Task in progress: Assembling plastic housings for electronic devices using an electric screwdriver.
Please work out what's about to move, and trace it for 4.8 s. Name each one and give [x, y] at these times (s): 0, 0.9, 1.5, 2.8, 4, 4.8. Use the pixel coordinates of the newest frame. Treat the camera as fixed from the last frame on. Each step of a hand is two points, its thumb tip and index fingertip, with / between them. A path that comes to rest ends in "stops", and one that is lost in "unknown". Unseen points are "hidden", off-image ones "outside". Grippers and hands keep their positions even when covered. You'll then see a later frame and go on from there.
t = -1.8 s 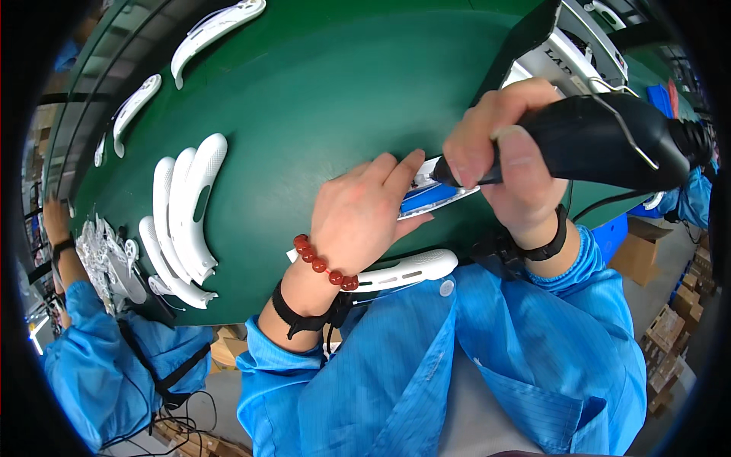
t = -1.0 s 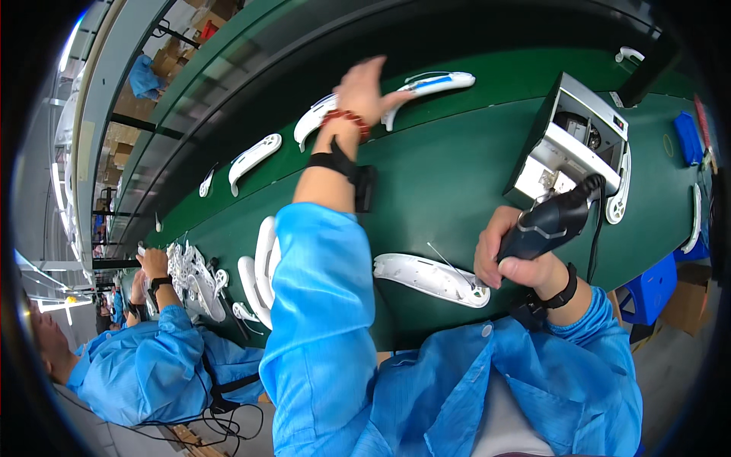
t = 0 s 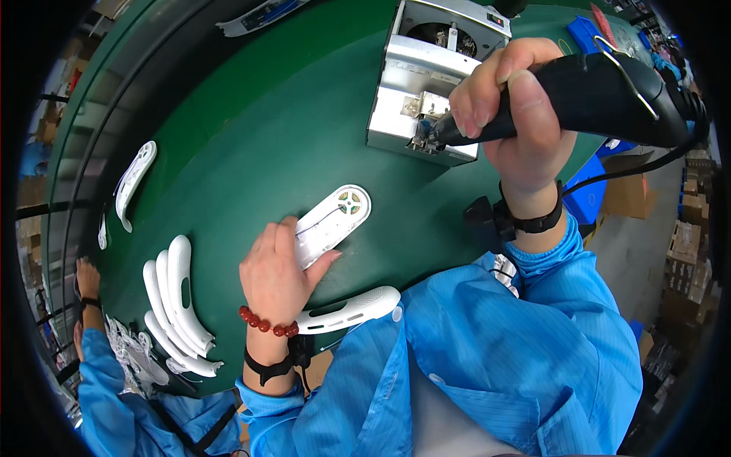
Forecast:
black electric screwdriver: [577, 101] [448, 123] [429, 111] [538, 85] [431, 172] [477, 250]
left hand: [328, 256]/[292, 224] [355, 254]/[316, 221] [354, 254]/[315, 222] unknown
right hand: [519, 84]/[498, 69] [381, 140]/[359, 128] [345, 146]/[344, 139] [511, 75]/[478, 58] [394, 192]/[381, 167] [361, 266]/[362, 232]

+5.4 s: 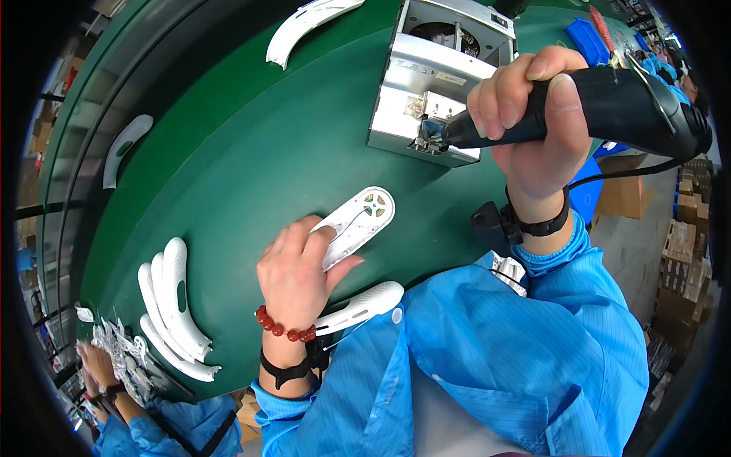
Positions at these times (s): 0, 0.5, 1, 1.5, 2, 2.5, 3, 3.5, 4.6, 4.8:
black electric screwdriver: [588, 109] [554, 76] [436, 166] [419, 160] [523, 204] [440, 278] [437, 245] [427, 230] [476, 200] [500, 207]
white housing with thin wire: [343, 232] [338, 234] [317, 243] [317, 244] [268, 144] outside stops
bunch of curved white covers: hidden hidden hidden hidden hidden hidden [210, 17] [223, 47] [150, 143] [161, 129]
left hand: [352, 261]/[327, 235] [355, 261]/[333, 240] [352, 263]/[337, 247] [350, 263]/[338, 247] [268, 193]/[250, 170] [396, 3]/outside [209, 36]/[182, 38] [209, 73]/[196, 51] [132, 181]/[127, 157] [144, 169]/[136, 140]
right hand: [555, 80]/[536, 81] [518, 69]/[497, 69] [357, 180]/[356, 180] [319, 208]/[329, 178] [379, 253]/[386, 209] [359, 278]/[362, 241] [354, 270]/[349, 242] [343, 262]/[342, 234] [456, 213]/[444, 178] [482, 214]/[474, 184]

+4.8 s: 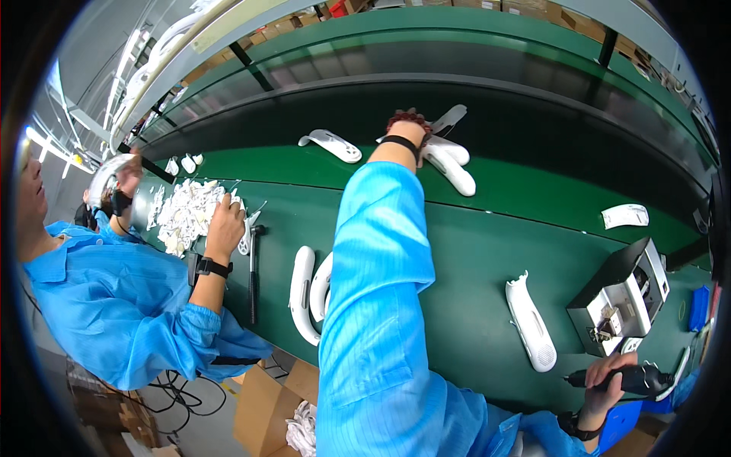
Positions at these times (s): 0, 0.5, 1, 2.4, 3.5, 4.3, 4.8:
black electric screwdriver: [623, 378] [623, 378] [619, 392] [523, 344] [636, 392] [666, 336] [617, 369]
white housing with thin wire: [530, 322] [530, 322] [530, 322] [530, 322] [505, 317] [500, 375] [503, 371]
bunch of curved white covers: [445, 152] [487, 152] [510, 156] [517, 269] [504, 273] stops
left hand: [416, 163]/[421, 134] [464, 170]/[455, 143] [478, 166]/[479, 142] [480, 283]/[500, 246] [490, 331]/[523, 286] [499, 385]/[520, 354] [506, 387]/[517, 352]
right hand: [619, 376]/[617, 363] [614, 375]/[613, 365] [605, 389]/[604, 379] [530, 354]/[544, 339] [614, 386]/[620, 379] [651, 324]/[653, 316] [596, 364]/[602, 348]

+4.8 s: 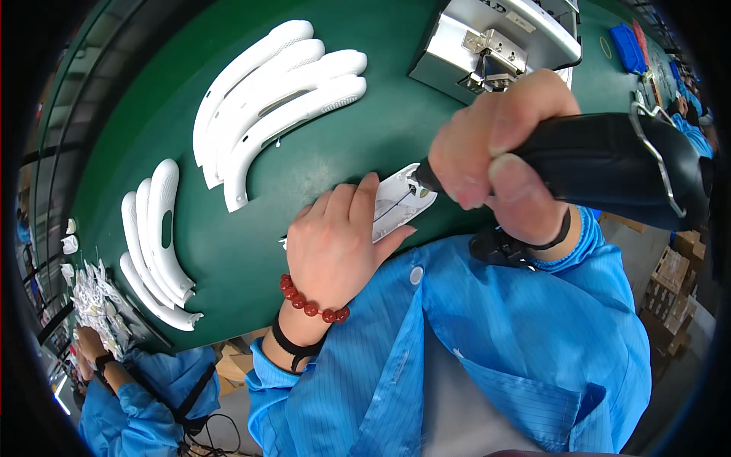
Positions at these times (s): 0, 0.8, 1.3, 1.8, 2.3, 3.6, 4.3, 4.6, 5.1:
black electric screwdriver: [583, 166] [551, 107] [652, 84] [641, 69] [595, 198] [656, 90] [626, 83] [573, 154] [548, 142]
white housing with thin wire: [386, 208] [388, 209] [403, 195] [404, 194] [404, 190] [402, 192] [397, 191] stops
left hand: [400, 232]/[374, 180] [398, 231]/[372, 183] [409, 218]/[387, 166] [409, 219]/[385, 167] [410, 217]/[390, 164] [407, 216]/[383, 168] [415, 215]/[373, 169] [418, 215]/[376, 173] [422, 216]/[376, 172]
right hand: [512, 168]/[510, 119] [419, 130]/[434, 114] [626, 54]/[613, 39] [594, 38]/[587, 19] [556, 208]/[549, 160] [612, 51]/[604, 48] [582, 57]/[571, 40] [505, 162]/[503, 117] [467, 157]/[469, 116]

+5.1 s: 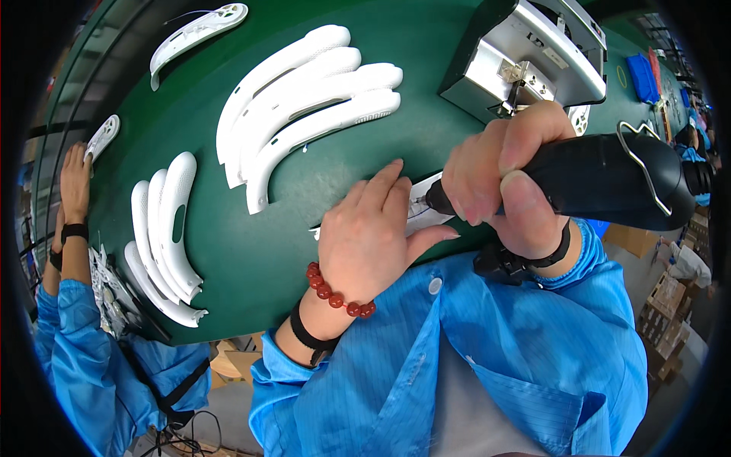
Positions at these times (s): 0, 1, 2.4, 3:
black electric screwdriver: [583, 179] [600, 121] [667, 151] [641, 111]
white housing with thin wire: [417, 208] [361, 155] outside outside
white housing with thin wire: [194, 34] [194, 34] [370, 223] [391, 229]
left hand: [443, 233]/[402, 186] [330, 195]/[318, 113] [335, 251]/[359, 234] [383, 249]/[372, 208]
right hand: [516, 187]/[515, 147] [571, 125]/[554, 111] [627, 103]/[623, 98] [572, 82]/[574, 66]

